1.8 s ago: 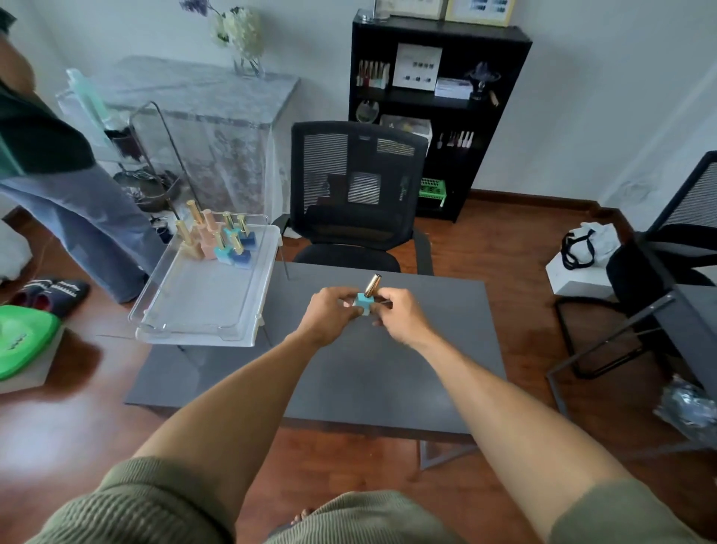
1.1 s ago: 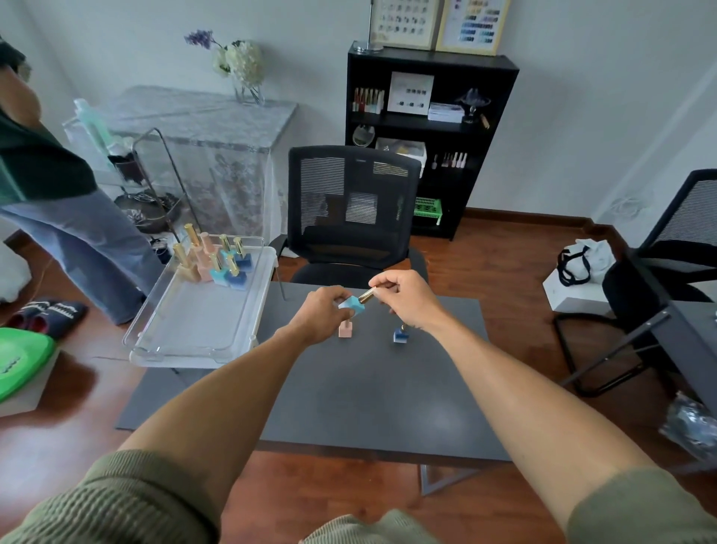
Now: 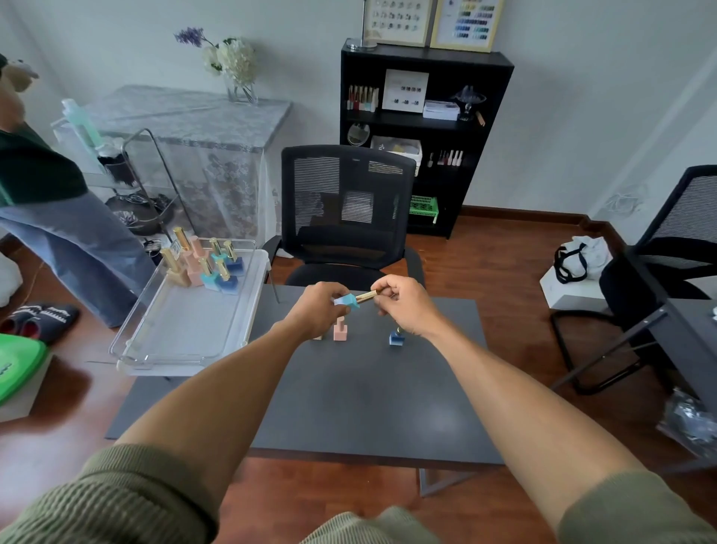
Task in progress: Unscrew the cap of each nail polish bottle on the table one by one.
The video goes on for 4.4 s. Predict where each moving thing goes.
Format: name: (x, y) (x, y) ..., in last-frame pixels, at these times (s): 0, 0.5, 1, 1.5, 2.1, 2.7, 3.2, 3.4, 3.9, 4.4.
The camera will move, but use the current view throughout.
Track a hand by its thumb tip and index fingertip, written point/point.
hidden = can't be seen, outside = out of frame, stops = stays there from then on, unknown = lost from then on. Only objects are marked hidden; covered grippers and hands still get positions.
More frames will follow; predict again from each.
teal nail polish bottle: (348, 299) (345, 306) (343, 308) (344, 308) (345, 312) (346, 314) (367, 333) (370, 335) (364, 334) (364, 330)
left hand: (348, 308)/(350, 299) (345, 314)/(347, 308) (345, 315)/(346, 309) (346, 316)/(347, 310) (345, 319)/(347, 314) (345, 319)/(347, 310) (336, 352)/(327, 335) (335, 365)/(315, 350) (340, 377)/(316, 353) (341, 376)/(318, 354)
right hand: (378, 300)/(374, 295) (368, 299)/(375, 305) (369, 301)/(371, 314) (370, 312)/(364, 303) (363, 313)/(362, 315) (362, 311)/(366, 311) (375, 326)/(375, 327) (377, 327)/(375, 329) (372, 328)/(369, 329) (371, 324)/(368, 323)

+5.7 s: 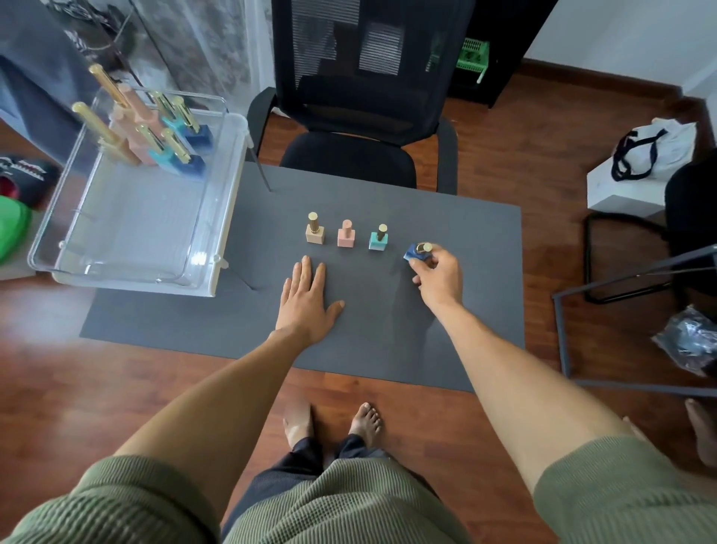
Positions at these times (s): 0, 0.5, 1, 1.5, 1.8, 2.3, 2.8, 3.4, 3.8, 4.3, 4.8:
dark blue nail polish bottle: (416, 252) (397, 247) (353, 236) (335, 237) (335, 240) (335, 242) (334, 240) (329, 245) (326, 247) stops
left hand: (340, 297)/(318, 263) (337, 272)/(334, 257) (352, 244)/(357, 227) (340, 235)/(346, 225) (341, 237)/(348, 228) (338, 237)/(344, 228) (339, 234)/(342, 221) (335, 238)/(342, 229) stops
right hand: (414, 261)/(414, 251) (391, 253)/(396, 244) (370, 239)/(360, 223) (373, 212)/(366, 208) (377, 211)/(357, 209) (371, 212)/(360, 207) (361, 207)/(365, 191) (373, 210)/(375, 223) (382, 221)/(369, 211) (367, 228)/(369, 211) (369, 221)/(371, 228)

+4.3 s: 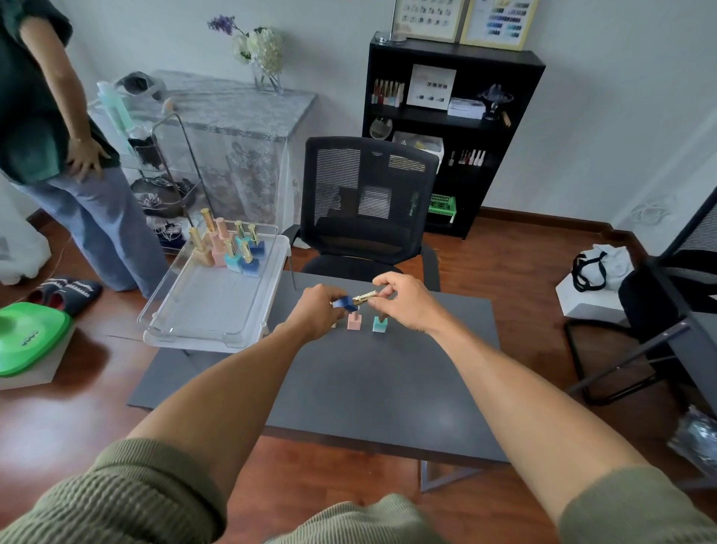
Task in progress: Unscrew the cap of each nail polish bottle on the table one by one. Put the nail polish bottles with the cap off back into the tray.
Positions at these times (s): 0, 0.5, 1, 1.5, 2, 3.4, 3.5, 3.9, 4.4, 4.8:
dark blue nail polish bottle: (346, 304) (347, 305) (348, 304) (351, 307) (358, 309) (404, 326) stops
left hand: (345, 311)/(353, 307) (346, 310)/(352, 306) (348, 310)/(352, 304) (351, 310)/(355, 307) (358, 315)/(359, 311) (353, 369)/(320, 345) (353, 369)/(320, 345) (352, 369)/(321, 345) (329, 329)/(321, 323) (327, 306)/(327, 304)
right hand: (373, 300)/(374, 290) (374, 296)/(375, 302) (378, 304)/(371, 298) (376, 303)/(377, 311) (373, 302)/(376, 302) (410, 316)/(412, 322) (411, 317)/(411, 322) (410, 312)/(413, 301) (371, 309)/(373, 298) (358, 311)/(356, 317)

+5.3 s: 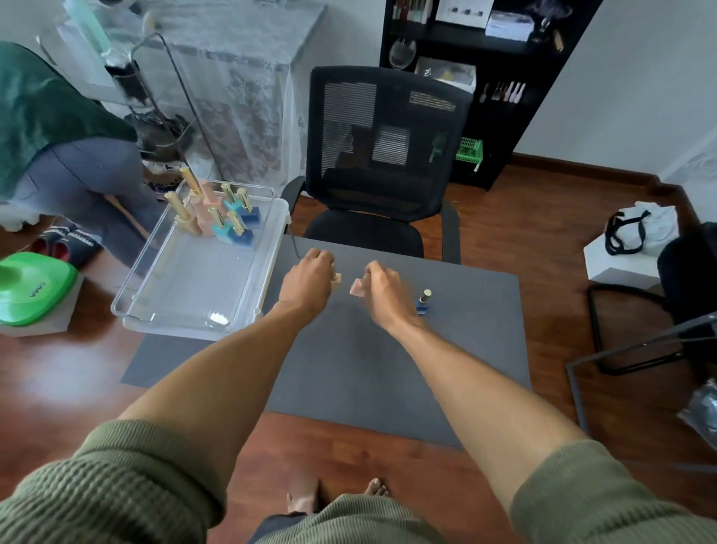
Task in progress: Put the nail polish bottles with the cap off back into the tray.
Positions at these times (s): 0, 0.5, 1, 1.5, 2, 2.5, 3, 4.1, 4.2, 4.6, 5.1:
pink nail polish bottle: (357, 287) (320, 232) (225, 227) (195, 230) (201, 220) (203, 215) stops
beige nail polish bottle: (335, 277) (284, 228) (170, 226) (168, 227) (180, 218) (187, 213) hidden (188, 211) stops
left hand: (321, 275)/(327, 267) (259, 206)/(267, 209) (142, 210)/(142, 219) (143, 208)/(147, 211) (157, 191)/(156, 196) (167, 187)/(168, 187) (153, 165)/(148, 164) (381, 276)/(375, 244) (388, 284)/(382, 254) (394, 294)/(395, 282) (387, 295)/(393, 293)
right hand: (371, 285)/(371, 284) (339, 217)/(335, 223) (228, 212)/(234, 231) (175, 208)/(184, 216) (193, 206)/(192, 208) (197, 194)/(202, 189) (198, 164)/(207, 177) (434, 284)/(445, 261) (436, 290)/(447, 266) (432, 300)/(432, 292) (433, 304)/(431, 299)

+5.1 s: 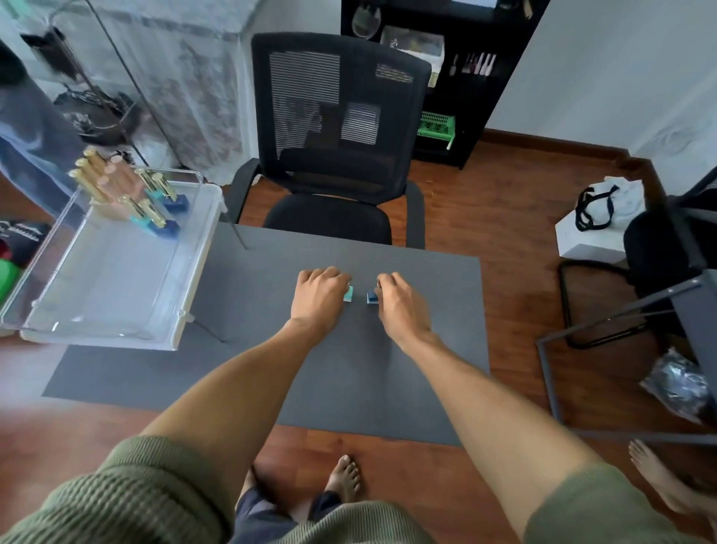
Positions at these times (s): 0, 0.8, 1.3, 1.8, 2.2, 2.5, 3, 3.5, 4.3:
teal nail polish bottle: (348, 294) (218, 213) (100, 223) (123, 234) (135, 222) (145, 214) (157, 212) stops
dark blue nail polish bottle: (373, 296) (255, 214) (141, 229) (151, 236) (157, 228) (163, 219) (165, 212) (162, 202) (162, 202)
left hand: (336, 287)/(344, 285) (190, 212)/(197, 195) (48, 215)/(59, 198) (75, 222)/(92, 208) (85, 214)/(103, 202) (96, 204)/(114, 191) (119, 195)/(122, 188) (82, 180)/(69, 171) (54, 234)/(77, 199)
right hand: (386, 295)/(384, 289) (264, 193)/(268, 200) (138, 194)/(148, 207) (146, 215)/(152, 229) (148, 204)/(155, 218) (155, 195)/(160, 203) (150, 193)/(156, 191) (135, 198)/(153, 181) (153, 220)/(182, 183)

